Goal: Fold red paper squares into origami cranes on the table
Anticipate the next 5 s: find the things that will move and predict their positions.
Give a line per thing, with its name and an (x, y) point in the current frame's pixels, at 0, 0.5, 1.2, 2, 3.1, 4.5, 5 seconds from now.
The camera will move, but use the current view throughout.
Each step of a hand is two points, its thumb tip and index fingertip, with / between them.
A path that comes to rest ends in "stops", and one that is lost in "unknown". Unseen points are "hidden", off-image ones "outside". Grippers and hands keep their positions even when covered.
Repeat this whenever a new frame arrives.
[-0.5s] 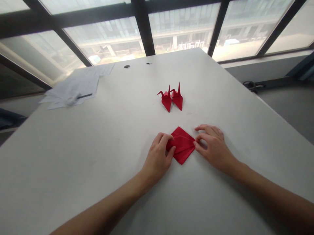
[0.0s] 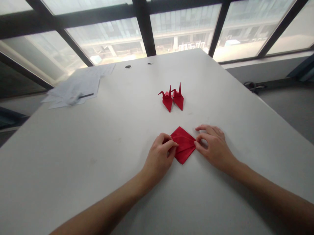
partly folded red origami paper: (181, 144) (181, 144) (181, 144) (181, 143) (182, 143) (183, 138) (184, 138)
left hand: (175, 147)/(180, 148) (177, 147)/(179, 149) (177, 149)/(178, 149) (176, 149)/(177, 150) (171, 149)/(178, 144) (186, 163)/(188, 143) (180, 160)/(176, 141)
right hand: (197, 141)/(199, 144) (196, 141)/(198, 144) (202, 141)/(196, 135) (201, 158)/(206, 135) (182, 177)/(179, 150) (184, 165)/(185, 140) (183, 165)/(187, 139)

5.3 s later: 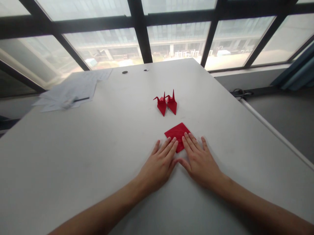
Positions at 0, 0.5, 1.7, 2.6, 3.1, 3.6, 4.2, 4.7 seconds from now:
partly folded red origami paper: (180, 136) (177, 136) (176, 135) (175, 135) (176, 143) (176, 142) (179, 145) (179, 146)
left hand: (176, 160)/(179, 143) (173, 153)/(176, 141) (175, 156)/(174, 139) (175, 156)/(177, 141) (172, 154)/(175, 147) (171, 155)/(177, 146) (174, 158)/(182, 150) (177, 160)/(184, 150)
right hand: (177, 158)/(181, 137) (177, 157)/(177, 140) (176, 151)/(174, 142) (181, 157)/(175, 146) (193, 130)/(189, 129) (195, 139)/(185, 137) (187, 144)/(183, 143) (186, 141)/(182, 134)

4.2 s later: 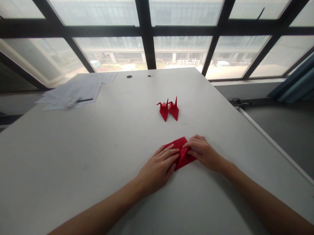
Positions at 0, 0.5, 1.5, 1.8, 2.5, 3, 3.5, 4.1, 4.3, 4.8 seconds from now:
left hand: (175, 165)/(183, 157) (177, 167)/(185, 157) (177, 167)/(185, 156) (177, 167)/(184, 156) (175, 164)/(184, 158) (173, 164)/(180, 153) (174, 169)/(183, 156) (171, 165)/(178, 167) stops
right hand: (188, 151)/(184, 150) (187, 148)/(183, 141) (186, 145)/(188, 146) (184, 144)/(187, 143) stops

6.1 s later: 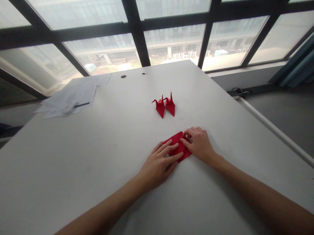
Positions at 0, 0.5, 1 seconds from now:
right hand: (183, 139)/(185, 139) (188, 149)/(181, 139) (188, 157)/(187, 137)

